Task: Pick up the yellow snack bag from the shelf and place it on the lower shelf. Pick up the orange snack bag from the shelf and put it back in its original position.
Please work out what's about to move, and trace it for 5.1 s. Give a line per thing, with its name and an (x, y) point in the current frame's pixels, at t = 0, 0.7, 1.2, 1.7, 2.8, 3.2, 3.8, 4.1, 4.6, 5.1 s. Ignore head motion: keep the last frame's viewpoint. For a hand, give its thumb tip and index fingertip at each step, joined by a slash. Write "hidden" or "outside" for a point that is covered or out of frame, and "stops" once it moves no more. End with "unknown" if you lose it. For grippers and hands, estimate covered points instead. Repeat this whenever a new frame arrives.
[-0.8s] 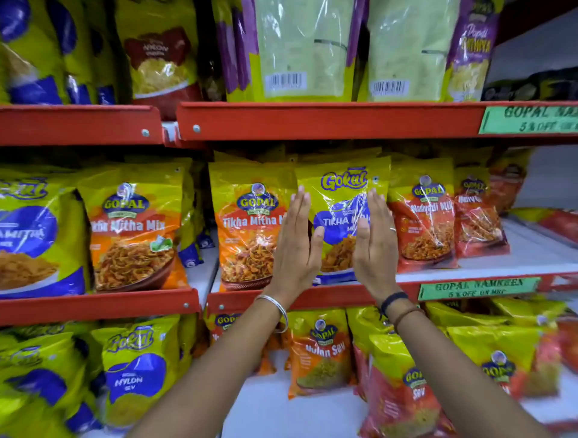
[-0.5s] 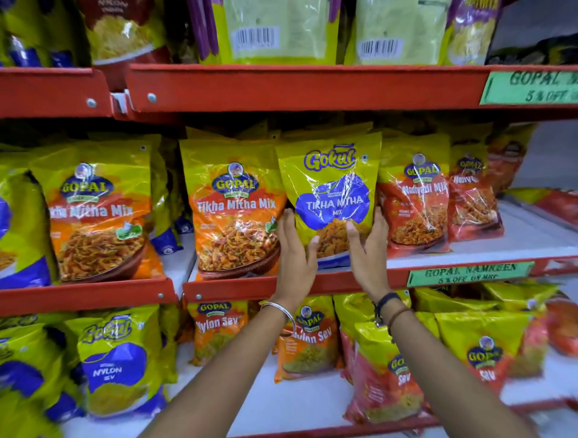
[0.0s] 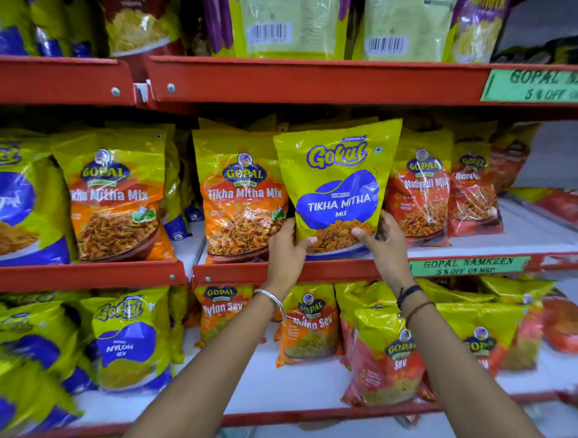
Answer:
yellow and blue Gokul Tikha Mitha Mix bag: (337, 191) (272, 309) (245, 339) (239, 336) (235, 347) stops
orange Gopal Tikha Mitha Mix bag: (114, 197) (114, 197) (114, 197) (114, 197) (117, 199) (132, 221) (175, 295) (237, 264) (350, 184) (341, 196)
left hand: (316, 237)/(309, 223) (242, 364)/(234, 341) (219, 384)/(216, 362) (210, 360)/(202, 343) (94, 246)/(85, 224) (96, 284)/(83, 257) (143, 354)/(133, 331) (206, 324)/(199, 298) (318, 237)/(299, 204) (328, 229)/(306, 204)
right hand: (353, 228)/(363, 210) (286, 356)/(302, 327) (258, 375)/(271, 356) (258, 354)/(274, 341) (119, 239)/(152, 224) (159, 277)/(168, 249) (195, 345)/(208, 315) (258, 319)/(262, 293) (364, 236)/(376, 211) (362, 225)/(370, 210)

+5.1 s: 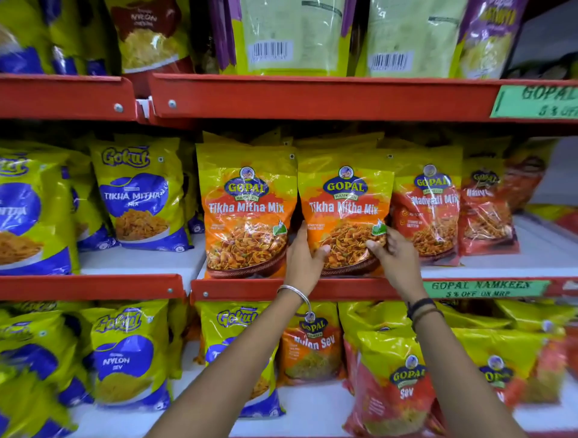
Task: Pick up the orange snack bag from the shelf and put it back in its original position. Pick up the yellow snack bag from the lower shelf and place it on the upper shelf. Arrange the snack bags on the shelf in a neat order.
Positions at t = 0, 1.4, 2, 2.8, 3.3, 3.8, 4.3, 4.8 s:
yellow and blue Gokul Tikha Mitha Mix bag: (233, 348) (229, 374) (166, 332) (117, 205) (127, 211) (134, 213) (131, 209) (130, 212)
left hand: (330, 245)/(309, 219) (203, 420)/(203, 391) (131, 373)/(125, 353) (86, 250)/(72, 229) (84, 187)/(86, 184) (82, 171)/(87, 168) (120, 212)/(120, 187) (233, 221)/(228, 189)
right hand: (366, 242)/(375, 226) (243, 414)/(257, 380) (181, 375)/(189, 348) (142, 249)/(166, 220) (147, 194)/(171, 187) (168, 168)/(183, 159) (135, 210)/(148, 182) (250, 216)/(262, 188)

